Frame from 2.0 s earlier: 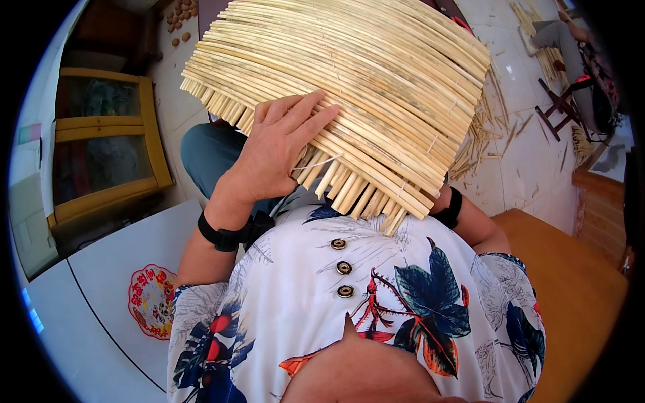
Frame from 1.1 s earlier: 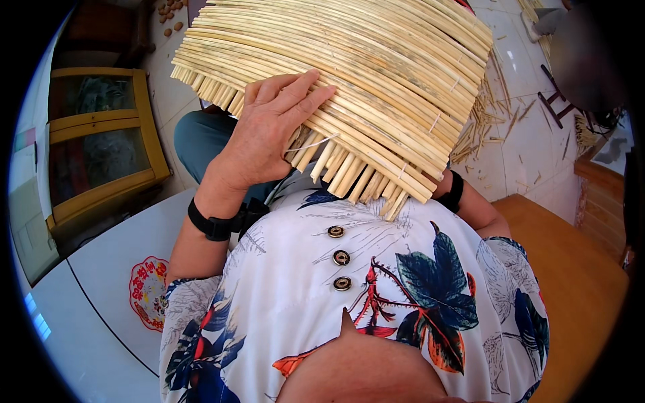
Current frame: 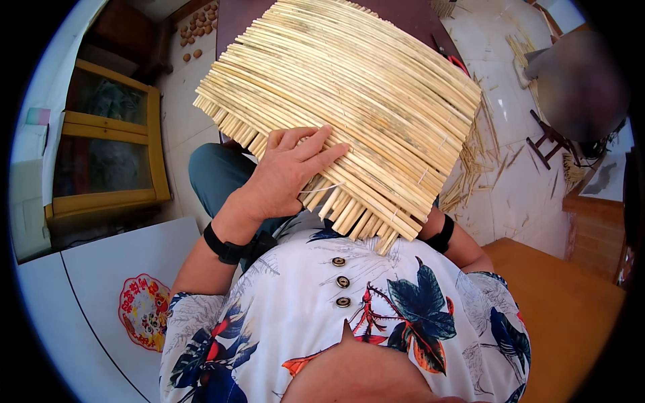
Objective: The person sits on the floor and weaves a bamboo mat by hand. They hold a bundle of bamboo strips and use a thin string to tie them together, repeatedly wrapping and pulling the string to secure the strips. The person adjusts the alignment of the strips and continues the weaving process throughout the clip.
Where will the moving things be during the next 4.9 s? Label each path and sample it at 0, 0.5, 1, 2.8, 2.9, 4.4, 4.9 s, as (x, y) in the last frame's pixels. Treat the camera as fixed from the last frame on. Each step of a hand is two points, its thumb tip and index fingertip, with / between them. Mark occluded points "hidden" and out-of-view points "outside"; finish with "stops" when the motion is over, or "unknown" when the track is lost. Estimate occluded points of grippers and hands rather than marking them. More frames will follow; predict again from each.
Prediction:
bamboo strip mat: (348, 109) (340, 102) (333, 75) (310, 75) (309, 75) (302, 86) (303, 86)
thin white string: hidden hidden hidden (292, 119) (290, 119) (303, 94) (380, 23)
left hand: (305, 185)/(346, 146) (300, 176)/(342, 140) (257, 128)/(244, 104) (292, 143)/(258, 145) (295, 143)/(259, 145) (303, 163)/(326, 149) (305, 163)/(326, 147)
right hand: (385, 160)/(373, 149) (387, 140)/(372, 130) (416, 130)/(413, 129) (292, 116)/(291, 113) (292, 117)/(291, 113) (305, 16)/(295, 7) unknown

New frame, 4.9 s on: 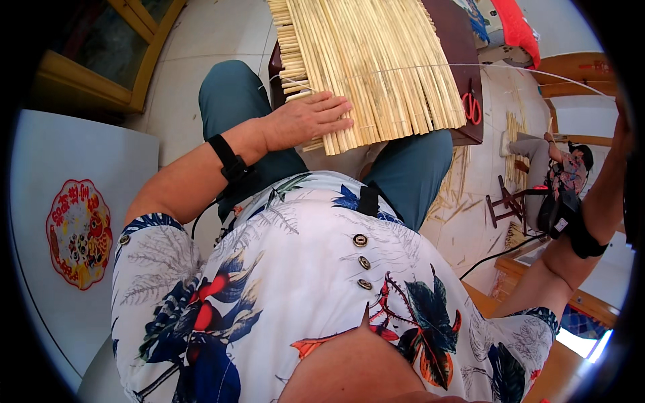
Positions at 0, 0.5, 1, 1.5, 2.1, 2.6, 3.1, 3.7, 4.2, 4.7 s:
bamboo strip mat: (365, 58) (366, 59) (360, 66) (357, 67) (362, 67) (362, 66) (359, 62) (357, 61) (355, 56) (356, 42)
thin white string: (468, 56) (500, 54) (358, 84) (342, 86) (347, 85) (348, 86) (345, 84) (343, 84) (340, 83) (356, 63)
left hand: (323, 125)/(351, 120) (325, 127)/(351, 123) (285, 119)/(277, 82) (310, 97)/(312, 94) (313, 99)/(314, 95) (313, 99)/(316, 96) (313, 98)/(315, 95) (315, 100)/(316, 97) (317, 100)/(316, 94) (296, 60)/(297, 56)

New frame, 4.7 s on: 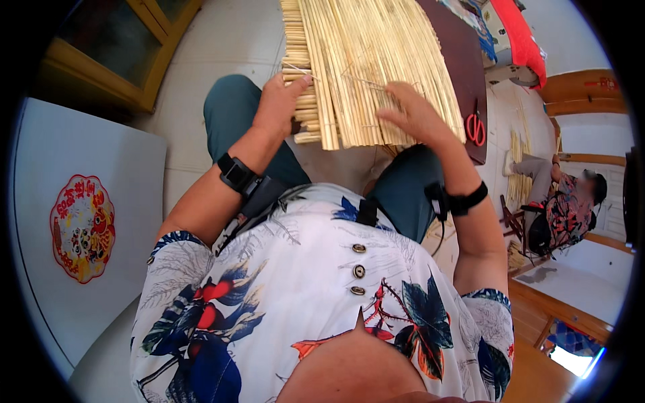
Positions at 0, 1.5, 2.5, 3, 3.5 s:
bamboo strip mat: (367, 62) (370, 99) (365, 112) (368, 112) (372, 114)
thin white string: (365, 82) (411, 179) (408, 188) (400, 191) (401, 192)
left hand: (308, 76)/(308, 71) (288, 155)/(336, 118) (315, 168)/(350, 144) (305, 160)/(352, 144) (303, 156)/(353, 141)
right hand: (375, 113)/(385, 84) (414, 117)/(400, 108) (413, 132)/(400, 120) (387, 140)/(371, 120) (386, 146)/(373, 120)

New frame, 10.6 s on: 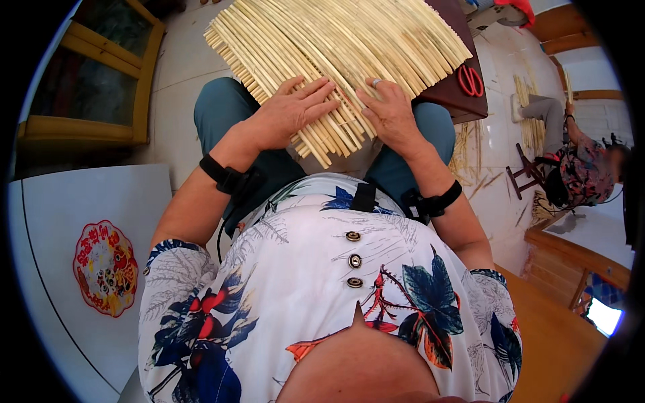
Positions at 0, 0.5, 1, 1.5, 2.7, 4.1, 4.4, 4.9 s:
thin white string: (362, 113) (345, 95) (345, 98) (348, 100) hidden (376, 96) stops
left hand: (293, 122)/(338, 100) (297, 125)/(345, 101) (293, 129)/(342, 105) (295, 128)/(346, 104) (296, 123)/(338, 101) (294, 125)/(344, 103) (291, 123)/(341, 103) (333, 117)/(344, 99)
right hand: (368, 108)/(361, 91) (349, 96)/(353, 92) stops

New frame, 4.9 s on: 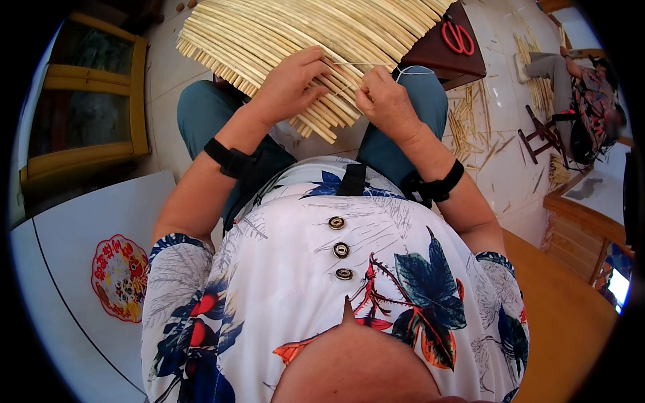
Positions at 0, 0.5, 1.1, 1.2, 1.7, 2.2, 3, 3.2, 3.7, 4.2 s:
thin white string: (363, 64) (368, 65) (360, 64) (364, 64) (348, 63) stops
left hand: (321, 92)/(330, 72) (315, 62)/(333, 35) (318, 61)/(330, 38) (318, 61)/(330, 37) (329, 62)/(334, 39) stops
right hand: (362, 90)/(368, 86) (364, 89)/(368, 90) (372, 86)/(377, 86) (385, 76)/(389, 75) (366, 59)/(363, 55) (360, 62)/(362, 61) (360, 60)/(360, 59) (358, 58)/(358, 58) (354, 63)/(362, 59) (354, 62)/(362, 59)

